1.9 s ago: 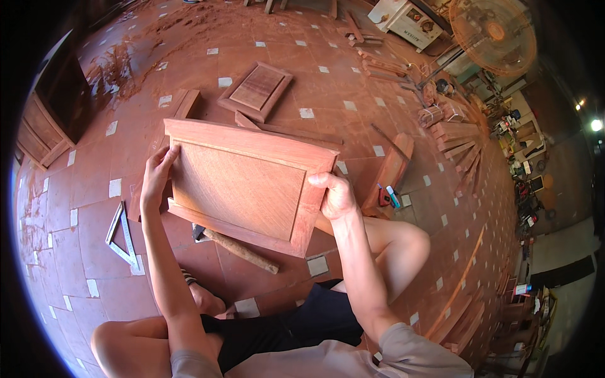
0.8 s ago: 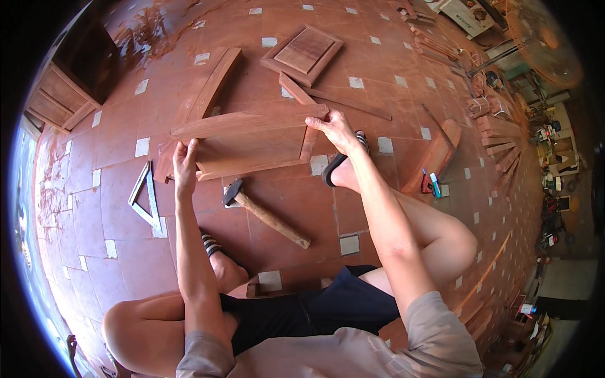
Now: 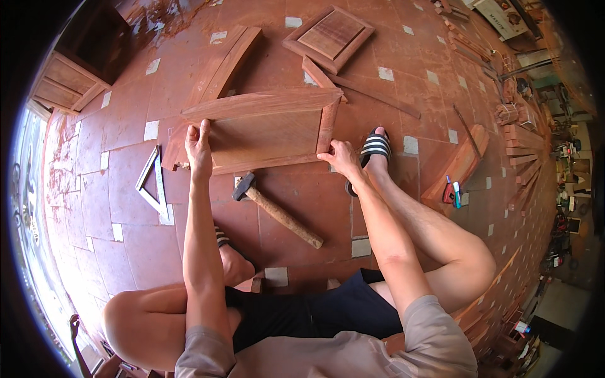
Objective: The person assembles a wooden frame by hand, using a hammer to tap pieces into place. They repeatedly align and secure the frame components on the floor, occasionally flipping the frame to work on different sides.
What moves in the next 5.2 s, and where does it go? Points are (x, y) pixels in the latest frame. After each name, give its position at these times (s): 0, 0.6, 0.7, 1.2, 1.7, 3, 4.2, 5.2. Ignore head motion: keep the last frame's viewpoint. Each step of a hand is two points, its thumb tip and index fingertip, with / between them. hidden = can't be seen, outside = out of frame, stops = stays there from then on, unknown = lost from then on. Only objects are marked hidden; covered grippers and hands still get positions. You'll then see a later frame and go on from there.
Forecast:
wooden door panel with partial frame: (262, 134) (266, 142) (264, 142) (264, 143) (262, 146) (266, 145) (260, 145) (251, 171)
wooden-handled hammer: (274, 211) (273, 209) (271, 210) (361, 207) (378, 185) (383, 168) (356, 197) (345, 224)
left hand: (205, 121)/(208, 126) (195, 123)/(202, 135) (194, 123)/(204, 131) (191, 129)/(200, 133) (186, 136)/(197, 135) (190, 130)/(202, 135) (194, 116)/(193, 132) (211, 160)/(202, 171)
right hand: (318, 157)/(330, 150) (271, 207)/(281, 196) (259, 216)/(269, 199) (345, 192)/(348, 187) (360, 160)/(366, 163) (365, 147)/(374, 146) (342, 187)/(344, 188) (333, 213)/(338, 212)

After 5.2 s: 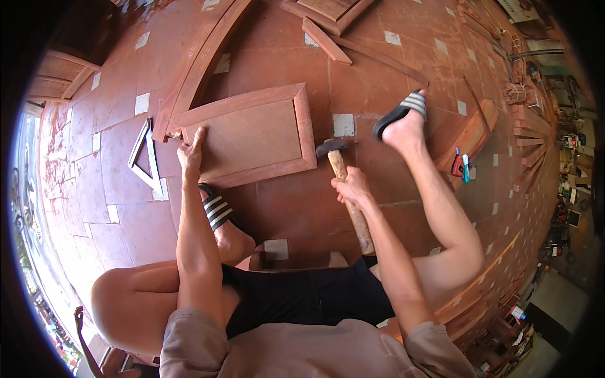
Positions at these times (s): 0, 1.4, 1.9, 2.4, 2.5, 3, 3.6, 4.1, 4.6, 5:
wooden door panel with partial frame: (248, 137) (269, 137) (271, 86) (302, 77) (301, 77) (298, 96) (307, 102) (315, 90) (309, 89) (308, 82)
wooden-handled hammer: (349, 193) (358, 193) (358, 194) (374, 183) (385, 169) (387, 59) (388, 89) (373, 156) (347, 174) (348, 183)
left hand: (204, 127)/(196, 140) (231, 135)/(213, 146) (244, 66)/(232, 59) (262, 68)/(265, 39) (253, 69)/(251, 34) (295, 74)/(269, 74) (298, 82)/(278, 82) (252, 80)/(273, 86) (226, 88)/(272, 83) (224, 90)/(279, 73)
right hand: (336, 181)/(341, 180) (347, 181)/(352, 181) (346, 178)/(351, 180) (359, 162)/(365, 168) (369, 150)/(375, 156) (318, 36)/(335, 30) (322, 68)/(335, 60) (356, 152)/(362, 145) (336, 173)/(342, 173) (334, 178)/(341, 176)

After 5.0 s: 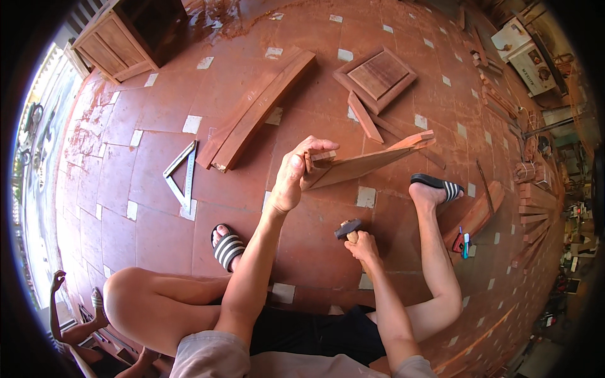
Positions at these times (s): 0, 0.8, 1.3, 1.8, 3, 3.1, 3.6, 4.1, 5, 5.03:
wooden door panel with partial frame: (357, 166) (388, 173) (390, 165) (331, 164) (334, 164) (331, 164) (321, 164) (328, 160) (332, 161) (333, 160)
short mitred wooden rail: (365, 117) (365, 117) (365, 117) (373, 113) (491, 121) (460, 113) (359, 112) (361, 111) (367, 127) (368, 125)
left hand: (299, 157)/(334, 150) (380, 147)/(390, 165) (369, 133)/(379, 145) (255, 123)/(280, 157) (269, 100)/(297, 99) (266, 103)/(300, 101) (255, 101)/(299, 102) (277, 95)/(295, 110) (287, 103)/(293, 115) (287, 100)/(292, 114)
right hand: (348, 241)/(355, 241) (380, 200)/(385, 196) (380, 207)/(384, 207) (372, 147)/(380, 140) (429, 116)/(424, 98) (399, 110)/(399, 93) (338, 115)/(344, 105) (415, 107)/(424, 101) (408, 129)/(405, 121) (409, 124)/(403, 119)

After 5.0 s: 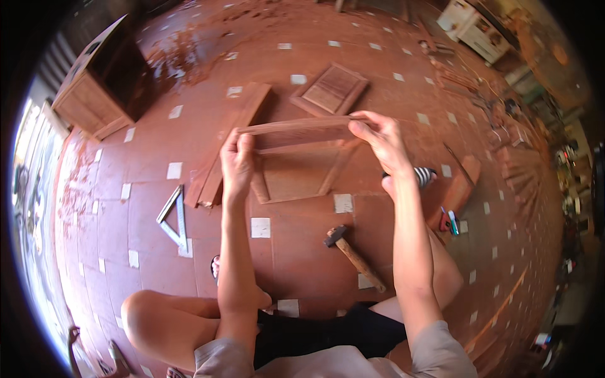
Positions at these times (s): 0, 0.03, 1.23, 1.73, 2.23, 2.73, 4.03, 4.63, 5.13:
wooden door panel with partial frame: (295, 170) (296, 169) (294, 157) (294, 158) (297, 159) (308, 186) (294, 192) stops
short mitred wooden rail: (301, 132) (301, 131) (297, 106) (297, 105) (300, 110) (306, 176) (199, 161) (178, 131) (253, 159)
left hand: (248, 131)/(255, 140) (248, 129)/(254, 139) (236, 98)/(256, 116) (238, 98)/(256, 113) (247, 103)/(253, 117) (229, 171)/(238, 163) (278, 230)/(264, 199) (279, 230)/(267, 194) (281, 203)/(266, 175)
right hand: (351, 126)/(350, 121) (351, 122)/(348, 120) (347, 91)/(341, 102) (350, 95)/(345, 102) (347, 108)/(347, 104) (338, 197)/(349, 173) (355, 222)/(371, 205) (358, 227)/(377, 205) (357, 159)/(365, 154)

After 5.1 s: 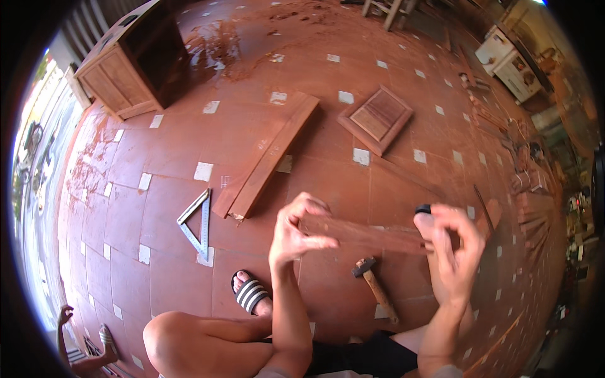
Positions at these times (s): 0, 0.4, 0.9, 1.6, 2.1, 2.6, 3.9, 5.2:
wooden door panel with partial frame: (357, 238) (347, 228) (349, 223) (352, 219) (338, 228) (339, 227) (342, 213) (346, 217)
wooden-handled hammer: (377, 288) (377, 288) (377, 288) (377, 288) (377, 288) (377, 288) (382, 285) (416, 155)
short mitred wooden rail: (361, 235) (351, 209) (362, 196) (365, 190) (354, 178) (354, 179) (359, 168) (362, 167)
left hand: (340, 251)/(325, 217) (323, 188)/(323, 163) (318, 167)/(330, 161) (287, 152)/(303, 151) (305, 168)/(312, 161) (316, 174)/(316, 168) (368, 153)/(353, 161) (385, 166)/(369, 169)
right hand: (430, 227)/(435, 221) (353, 149)/(362, 163) (407, 186)/(410, 179) (397, 212)/(404, 206) (384, 204)/(384, 199) (391, 198)/(386, 199) (368, 281)/(370, 277) (392, 142)/(395, 135)

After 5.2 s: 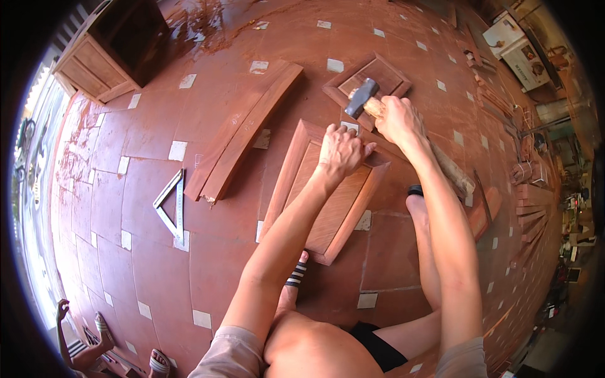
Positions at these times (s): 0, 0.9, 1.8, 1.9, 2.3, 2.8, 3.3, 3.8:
wooden door panel with partial frame: (326, 200) (329, 197) (323, 197) (322, 198) (319, 198) (315, 194) (314, 194) (303, 213)
wooden-handled hammer: (409, 135) (424, 147) (377, 250) (377, 251) (367, 268) (345, 281) (367, 272) (368, 276)
short mitred wooden rail: (346, 144) (346, 143) (338, 140) (337, 141) (333, 145) (333, 144) (333, 144) (304, 159)
left hand: (373, 145)/(355, 147) (369, 139)/(355, 146) (355, 144)/(347, 135) (351, 148)/(344, 138) (337, 167)/(340, 143) (280, 215)/(278, 196) (279, 213)/(278, 195) (325, 188)/(325, 180)
right hand: (382, 117)/(386, 109) (397, 125)/(400, 118) (366, 222)/(373, 227) (364, 236)/(373, 240) (356, 256)/(365, 257) (341, 253)/(351, 259) (354, 254)/(365, 253) (356, 252)/(362, 257)

